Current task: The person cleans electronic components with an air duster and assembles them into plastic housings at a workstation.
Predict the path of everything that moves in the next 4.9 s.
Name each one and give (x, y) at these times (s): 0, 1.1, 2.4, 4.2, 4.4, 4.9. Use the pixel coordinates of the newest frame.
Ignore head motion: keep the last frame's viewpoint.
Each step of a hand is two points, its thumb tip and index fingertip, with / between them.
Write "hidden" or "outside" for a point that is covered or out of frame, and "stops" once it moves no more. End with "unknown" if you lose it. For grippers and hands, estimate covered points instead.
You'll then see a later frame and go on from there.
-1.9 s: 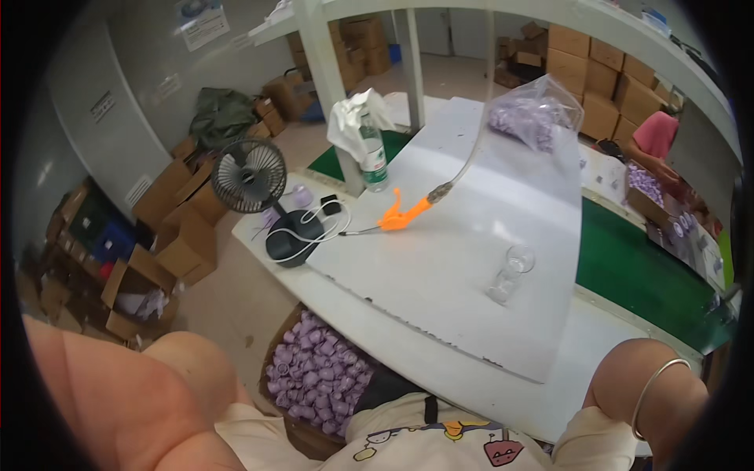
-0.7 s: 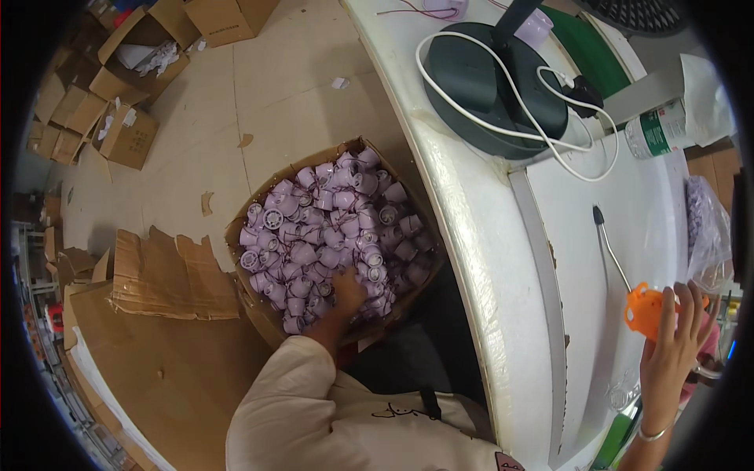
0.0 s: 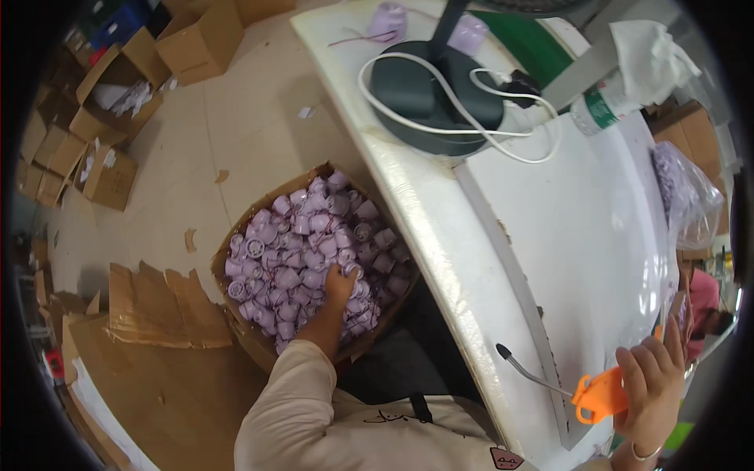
orange air duster gun: (606, 394) (512, 415) (586, 409) (561, 427) (569, 426) (563, 421)
pair of purple wired housings: (349, 271) (353, 283) (611, 208) stops
pair of purple wired housings: hidden hidden (279, 261) (612, 246) (595, 264) (595, 264)
left hand: (359, 273)/(342, 267) (349, 294)/(342, 262) (297, 255)/(270, 258) (602, 266)/(579, 220) (593, 226)/(576, 157) (377, 323)/(367, 306)
right hand: (624, 384)/(632, 350) (567, 413)/(573, 406) (604, 403)/(604, 377) (576, 425)/(581, 418) (585, 425)/(591, 409) (581, 415)/(583, 395)

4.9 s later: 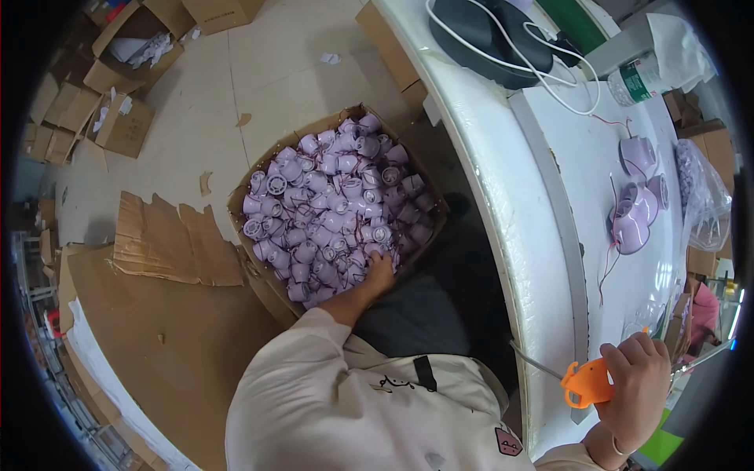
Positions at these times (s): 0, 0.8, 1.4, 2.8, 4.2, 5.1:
orange air duster gun: (590, 383) (589, 379) (557, 392) (612, 387) (618, 357) (612, 371)
pair of purple wired housings: hidden (351, 257) (364, 236) (654, 167) (637, 178) (637, 178)
left hand: (395, 273)/(387, 255) (360, 280)/(362, 255) (381, 255)/(370, 219) (655, 209)/(660, 187) (353, 289)/(347, 265) (338, 231)/(322, 214)
right hand: (606, 380)/(612, 356) (605, 375)/(611, 353) (594, 377)/(603, 364) (619, 382)/(630, 369) (625, 354)/(643, 327) (625, 365)/(639, 339)

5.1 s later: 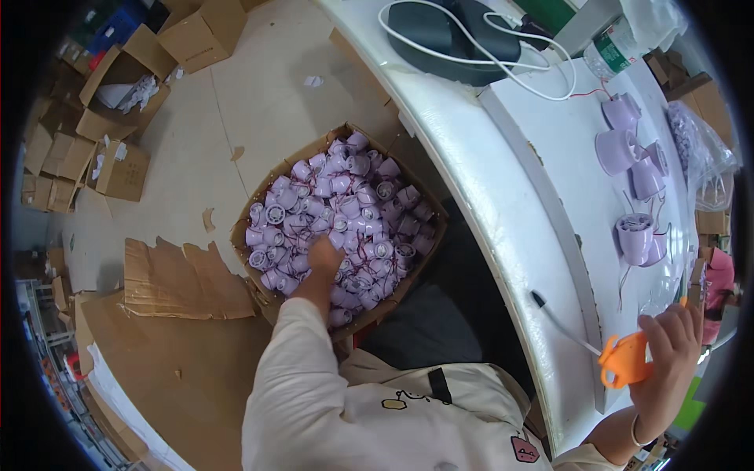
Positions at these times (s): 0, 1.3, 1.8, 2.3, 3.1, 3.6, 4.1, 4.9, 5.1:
orange air duster gun: (627, 359) (596, 374) (625, 366) (609, 365) (608, 365) (605, 364) (604, 393) (592, 376) (595, 392)
pair of purple wired housings: (331, 241) (580, 163) (637, 194) stops
pair of purple wired housings: hidden hidden hidden hidden (317, 274) (320, 268) (332, 261) (437, 234) (568, 199)
left hand: (342, 251)/(325, 237) (580, 198)/(564, 154) (371, 246)/(356, 237) (330, 306)/(311, 286) (328, 269)/(308, 282) (329, 270)/(316, 276) (339, 274)/(320, 254) (421, 210)/(455, 186) (587, 176)/(568, 151)
right hand: (640, 350)/(652, 322) (620, 367)/(623, 347) (637, 364)/(646, 332) (619, 360)/(627, 329) (619, 361)/(623, 329) (621, 361)/(621, 330) (623, 383)/(635, 355) (614, 376)/(624, 360) (619, 381)/(620, 378)

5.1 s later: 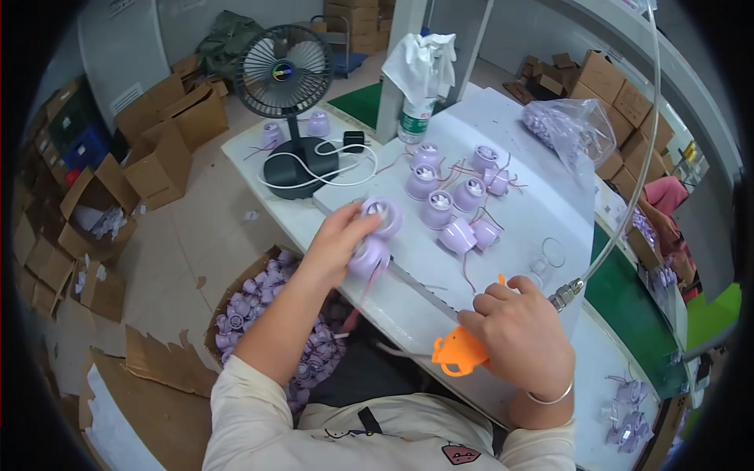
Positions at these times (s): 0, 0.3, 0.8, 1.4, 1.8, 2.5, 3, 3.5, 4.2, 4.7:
orange air duster gun: (463, 350) (470, 343) (491, 338) (482, 337) (482, 337) (469, 341) (378, 325) (364, 332) (469, 349) (464, 340)
pair of purple wired housings: (375, 235) (421, 216) stops
pair of purple wired housings: hidden hidden hidden hidden (303, 375) (304, 346) (305, 316) (281, 311) (326, 377) (329, 378)
left hand: (370, 216)/(373, 208) (443, 186)/(429, 182) (278, 352)/(272, 357) (305, 391)/(295, 388) (310, 370)/(312, 376) (312, 353)/(296, 345) (310, 328)/(296, 309) (264, 306)/(287, 298) (325, 382)/(321, 365) (331, 382)/(326, 369)
right hand: (486, 333)/(485, 331) (493, 326)/(489, 320) (504, 329)/(487, 301) (493, 328)/(477, 300) (493, 326)/(478, 301) (477, 331)/(466, 305) (405, 322)/(408, 307) (401, 323)/(400, 313) (486, 335)/(469, 314) (486, 330)/(462, 306)

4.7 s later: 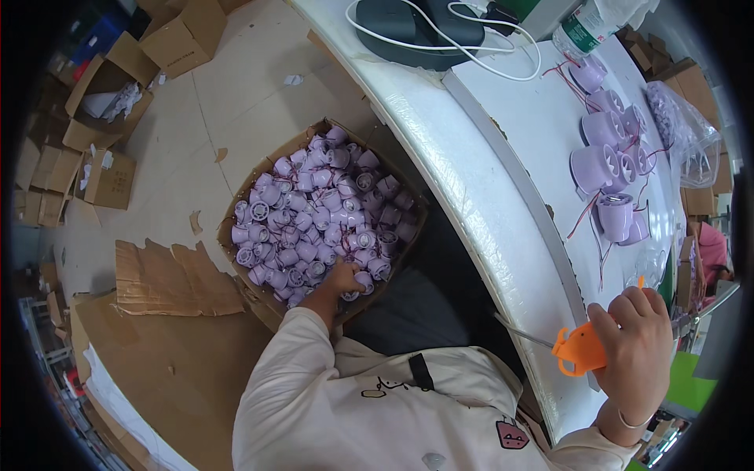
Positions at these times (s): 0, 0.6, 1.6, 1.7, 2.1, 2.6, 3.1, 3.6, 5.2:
orange air duster gun: (583, 349) (589, 358) (585, 347) (586, 349) (587, 346) (582, 344) (535, 365) (577, 390) (620, 352)
pair of purple wired housings: (358, 284) (357, 283) (358, 285) (355, 284) (359, 287) (355, 285) (318, 253) (381, 198) (584, 127)
left hand: (359, 290)/(357, 272) (363, 284)/(354, 277) (363, 280)/(361, 273) (360, 283)/(359, 276) (365, 293)/(366, 277) (355, 299)/(352, 278) (329, 244)/(357, 224) (388, 241)/(368, 185) (343, 266)/(342, 251)
right hand: (604, 344)/(603, 312) (609, 355)/(608, 323) (603, 349)/(603, 316) (601, 349)/(601, 316) (604, 345)/(604, 317) (599, 340)/(599, 317) (583, 357)/(597, 348) (602, 382)/(620, 368) (626, 352)/(637, 313)

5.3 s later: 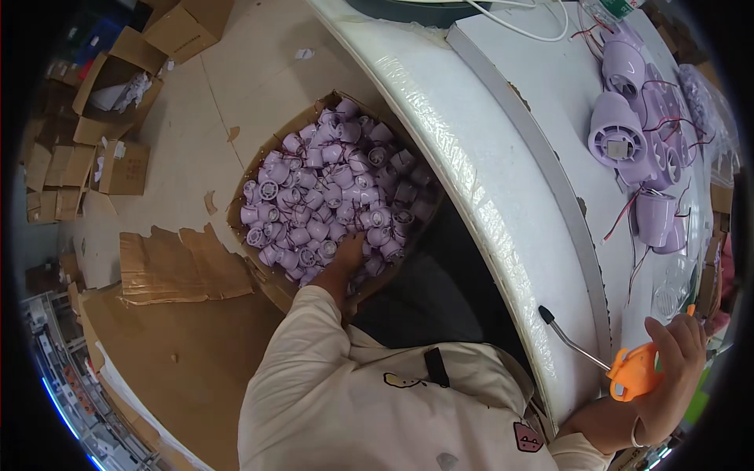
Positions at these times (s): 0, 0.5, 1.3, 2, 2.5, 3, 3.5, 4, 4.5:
orange air duster gun: (636, 371) (636, 367) (544, 402) (594, 415) (590, 423) (604, 400) (619, 396) (628, 381) (629, 378)
pair of purple wired housings: hidden (382, 246) (384, 230) (399, 229) (465, 200) (637, 72) (631, 98) stops
left hand: (361, 255)/(361, 235) (388, 258)/(376, 241) (386, 248)/(371, 216) (413, 252)/(390, 199) (484, 233)/(463, 165) (644, 137)/(614, 71) (304, 222)/(299, 225) (345, 275)/(324, 282) (354, 287)/(339, 284)
right hand: (642, 370)/(660, 328) (642, 366)/(660, 325) (599, 388)/(607, 373) (613, 414)/(635, 411) (622, 404)/(628, 398) (629, 384)/(635, 372) (634, 387)/(645, 360) (643, 374)/(650, 346) (645, 370)/(651, 342)

